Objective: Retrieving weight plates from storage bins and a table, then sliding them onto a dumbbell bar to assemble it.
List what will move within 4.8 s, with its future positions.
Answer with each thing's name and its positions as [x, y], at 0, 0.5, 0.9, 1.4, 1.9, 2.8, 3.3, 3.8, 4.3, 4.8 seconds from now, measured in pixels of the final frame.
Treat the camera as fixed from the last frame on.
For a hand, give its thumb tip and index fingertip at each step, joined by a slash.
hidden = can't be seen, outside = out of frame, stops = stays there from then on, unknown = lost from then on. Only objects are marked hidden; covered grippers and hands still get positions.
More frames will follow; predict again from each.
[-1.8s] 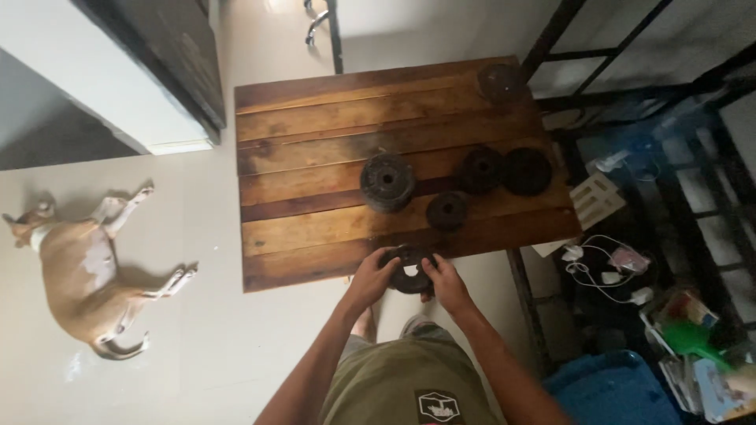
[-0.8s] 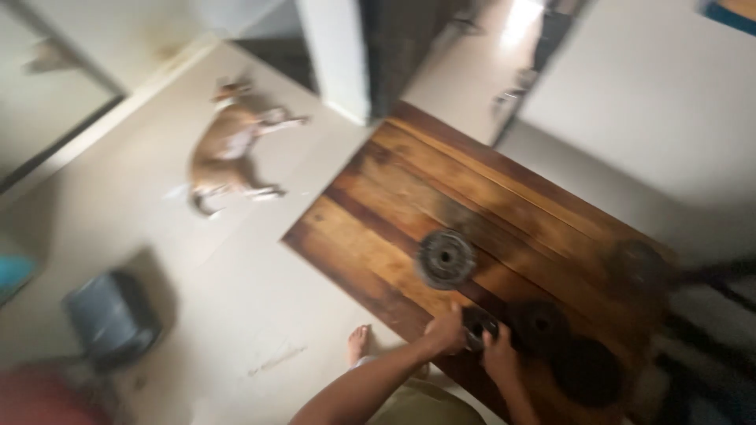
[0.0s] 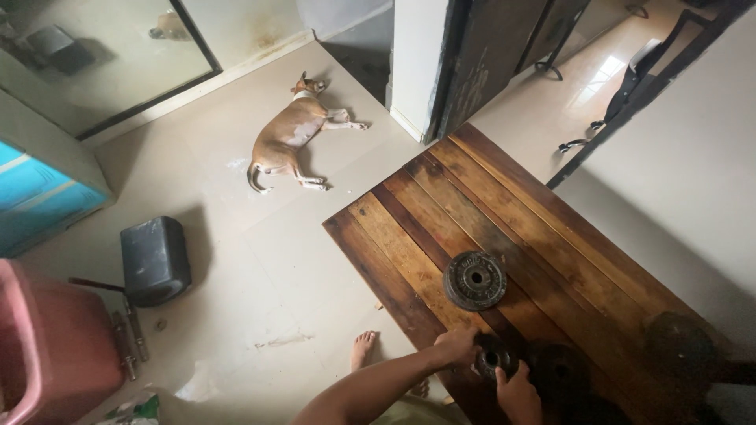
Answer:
small black weight plate: [494, 358] [468, 361] [441, 365] hidden hidden hidden hidden hidden hidden hidden
left hand: [481, 351]/[478, 334] [406, 325]/[408, 324] [274, 338]/[281, 336] [127, 378]/[140, 372] [27, 362]/[43, 358] outside outside [79, 343]/[89, 342] [145, 342]/[142, 346] [152, 335]/[132, 346]
right hand: [498, 368]/[522, 363] [435, 345]/[460, 359] [299, 348]/[318, 348] [149, 380]/[175, 379] [77, 358]/[100, 353] outside outside [93, 337]/[104, 336] [125, 333]/[135, 331] [157, 320]/[159, 314]

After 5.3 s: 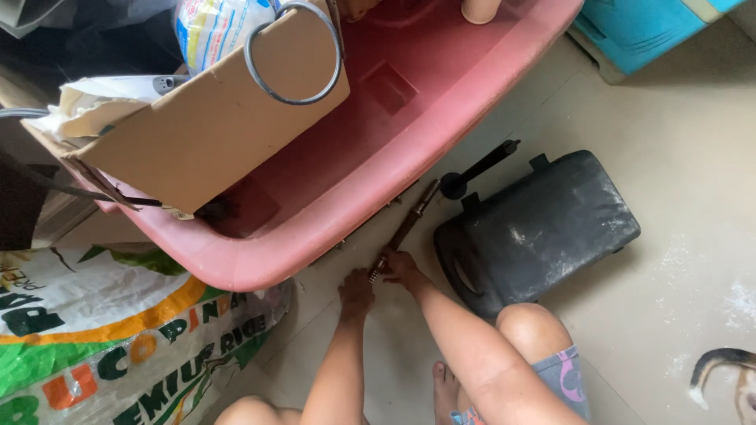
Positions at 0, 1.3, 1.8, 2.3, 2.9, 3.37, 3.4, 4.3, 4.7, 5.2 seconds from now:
threaded metal dumbbell bar: [403, 230] [359, 299] [363, 293] [364, 342] hidden hidden hidden hidden hidden hidden
metal star collar nut: hidden hidden [394, 260] [445, 276] outside hidden hidden hidden hidden hidden
left hand: [368, 289]/[364, 275] [373, 294]/[364, 307] [375, 293]/[366, 304] [393, 332]/[382, 331] outside unknown
right hand: [381, 247]/[378, 259] [391, 283]/[389, 258] [383, 265]/[390, 258] [456, 263]/[458, 261] outside unknown

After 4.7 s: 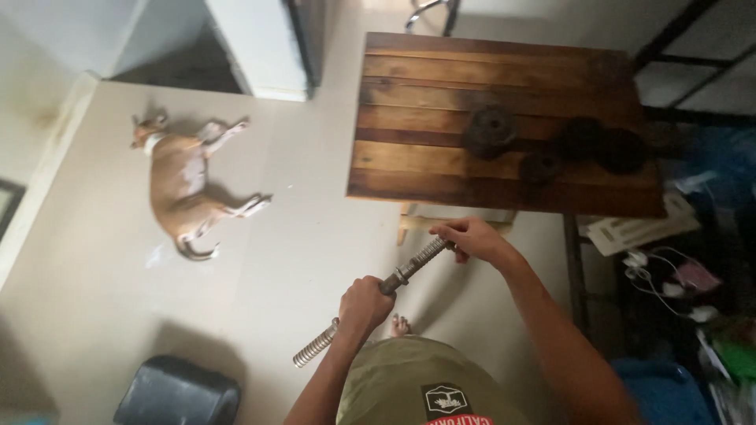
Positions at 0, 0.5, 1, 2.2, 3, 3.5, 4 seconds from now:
threaded metal dumbbell bar: [370, 301] [433, 215] [444, 169] [480, 140] [488, 138] [498, 142] [516, 118]
metal star collar nut: [448, 240] [511, 184] [517, 149] [534, 120] [529, 121] [534, 130] [558, 103]
left hand: [389, 292]/[385, 297] [451, 212]/[444, 215] [463, 169]/[458, 172] [496, 136]/[489, 141] [505, 134]/[500, 138] [512, 139]/[505, 142] [526, 119]/[520, 118]
right hand: [437, 229]/[432, 234] [517, 174]/[517, 167] [546, 146]/[543, 178] [563, 102]/[543, 107] [538, 115]/[538, 114] [539, 133]/[527, 129] [555, 121]/[555, 118]

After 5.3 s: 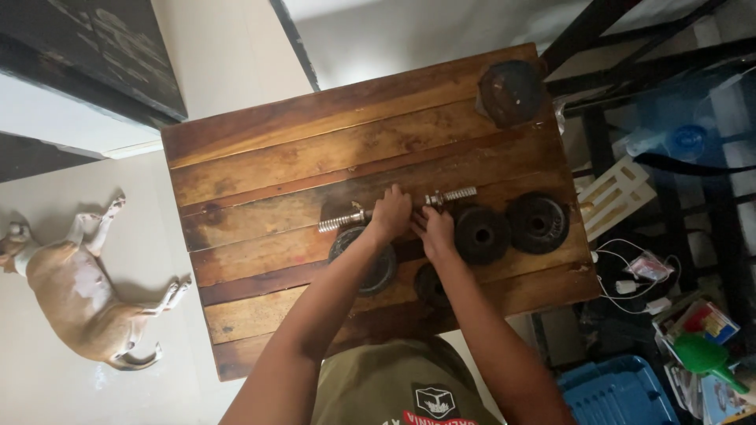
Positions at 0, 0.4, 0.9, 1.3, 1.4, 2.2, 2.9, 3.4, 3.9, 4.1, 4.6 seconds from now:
metal star collar nut: [437, 199] [437, 204] [437, 209] [431, 216] [431, 216] hidden hidden hidden hidden hidden hidden
left hand: [408, 216]/[404, 202] [410, 214]/[406, 202] [400, 227]/[397, 211] [377, 262]/[376, 254] [362, 286]/[362, 278] outside outside outside outside outside outside
right hand: [425, 205]/[428, 204] [422, 213]/[425, 207] [422, 226]/[426, 216] [417, 257]/[425, 231] [409, 272]/[411, 243] outside outside outside outside outside outside

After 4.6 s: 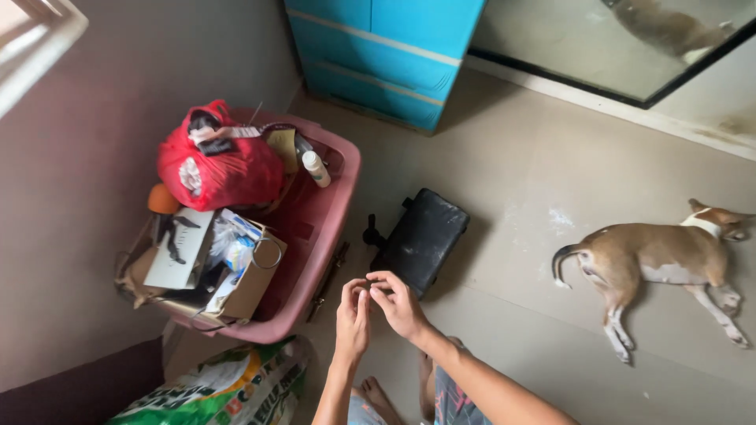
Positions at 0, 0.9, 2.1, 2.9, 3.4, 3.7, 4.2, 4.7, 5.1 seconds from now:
threaded metal dumbbell bar with collars: [327, 282] [327, 282] [339, 298] [372, 308] [422, 330] [485, 380] outside outside outside
left hand: [366, 290]/[368, 281] [351, 277]/[343, 271] [346, 291]/[347, 302] [383, 309]/[374, 313] [443, 336]/[423, 335] [502, 398]/[479, 387] outside outside outside
right hand: [373, 289]/[369, 277] [361, 275]/[362, 266] [353, 283]/[361, 278] [381, 296]/[375, 297] [446, 315]/[433, 315] [529, 373]/[500, 367] outside outside outside

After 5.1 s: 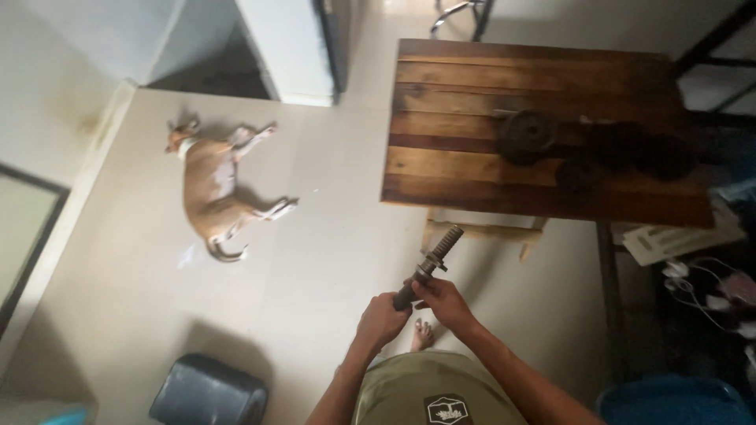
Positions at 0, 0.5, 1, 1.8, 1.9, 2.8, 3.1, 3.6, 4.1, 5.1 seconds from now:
threaded metal dumbbell bar with collars: [402, 300] [472, 227] [517, 170] [567, 100] [563, 103] [555, 111] [556, 111] [563, 98] [548, 96] [548, 96]
left hand: [408, 304]/[404, 307] [484, 227]/[477, 230] [539, 159]/[531, 158] [576, 88]/[576, 80] [573, 92]/[572, 83] [561, 104]/[560, 93] [563, 102]/[560, 94] [561, 90]/[561, 79] [546, 94]/[546, 92] [450, 333]/[444, 328]
right hand: [415, 284]/[407, 284] [500, 209]/[486, 212] [546, 154]/[532, 157] [587, 89]/[575, 100] [597, 86]/[587, 93] [597, 100]/[593, 91] [605, 102]/[596, 90] [615, 94]/[611, 81] [617, 99]/[611, 98] [472, 280]/[465, 284]

